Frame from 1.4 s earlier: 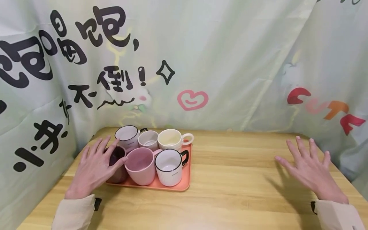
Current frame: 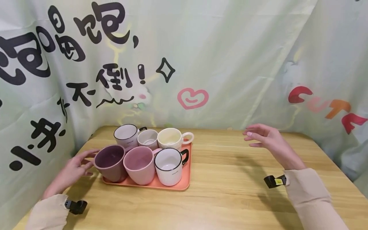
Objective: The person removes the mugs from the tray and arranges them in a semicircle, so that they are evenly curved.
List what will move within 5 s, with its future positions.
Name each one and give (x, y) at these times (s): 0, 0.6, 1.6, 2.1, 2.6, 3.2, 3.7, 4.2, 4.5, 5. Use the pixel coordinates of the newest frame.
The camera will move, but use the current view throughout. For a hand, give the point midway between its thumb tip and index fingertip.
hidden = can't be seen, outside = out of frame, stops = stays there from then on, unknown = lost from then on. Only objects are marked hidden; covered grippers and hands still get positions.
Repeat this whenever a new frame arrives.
left hand: (99, 158) (105, 175) (111, 179) stops
right hand: (249, 131) (230, 128) (212, 130) (204, 137) (197, 141) (188, 145) (186, 150) (184, 155) (184, 157) (183, 159)

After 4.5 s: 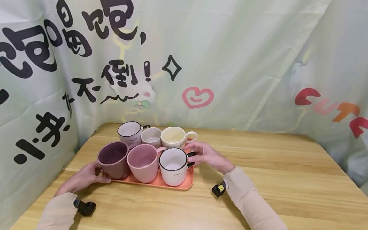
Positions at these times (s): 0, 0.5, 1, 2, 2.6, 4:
white ribbed mug with black rim and handle: (174, 167) (174, 167) (174, 165) (194, 155) (206, 156) (220, 167)
right hand: (188, 156) (187, 159) (187, 156) (211, 149) (221, 151) (235, 160)

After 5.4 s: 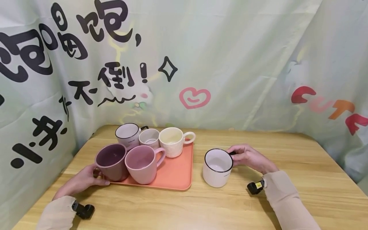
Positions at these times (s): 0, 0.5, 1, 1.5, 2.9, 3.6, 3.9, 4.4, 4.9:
right hand: (230, 158) (231, 149) (230, 133) (220, 127) (179, 131) (169, 140) (166, 141) (164, 143) (160, 151)

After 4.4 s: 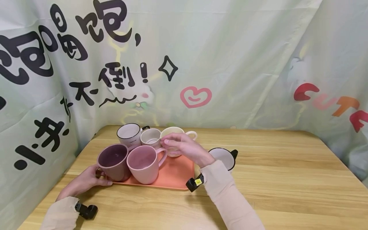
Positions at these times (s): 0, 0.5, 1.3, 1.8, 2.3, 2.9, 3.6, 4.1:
pink mug: (144, 164) (144, 164) (145, 164) (152, 153) (160, 146) (169, 140) (183, 135) (193, 133)
right hand: (165, 143) (161, 150) (161, 159) (169, 151) (177, 145) (186, 139) (200, 134) (210, 132)

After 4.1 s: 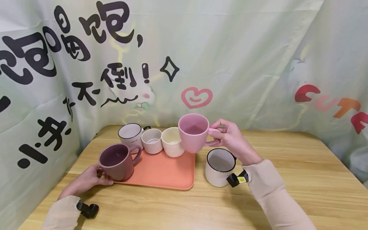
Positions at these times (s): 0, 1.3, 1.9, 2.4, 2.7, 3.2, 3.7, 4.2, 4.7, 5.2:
pink mug: (194, 133) (213, 133) (219, 136) (223, 140) (226, 140) (228, 142) stops
right hand: (211, 132) (229, 134) (236, 138) (240, 142) (243, 143) (246, 144) (247, 143) (248, 143) (249, 143) (250, 126)

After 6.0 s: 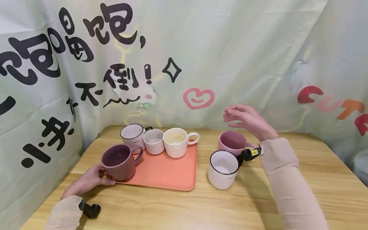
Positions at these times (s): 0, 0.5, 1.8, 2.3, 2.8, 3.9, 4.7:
right hand: (229, 112) (208, 112) (175, 125) (164, 132) (157, 136) (145, 145) (144, 153)

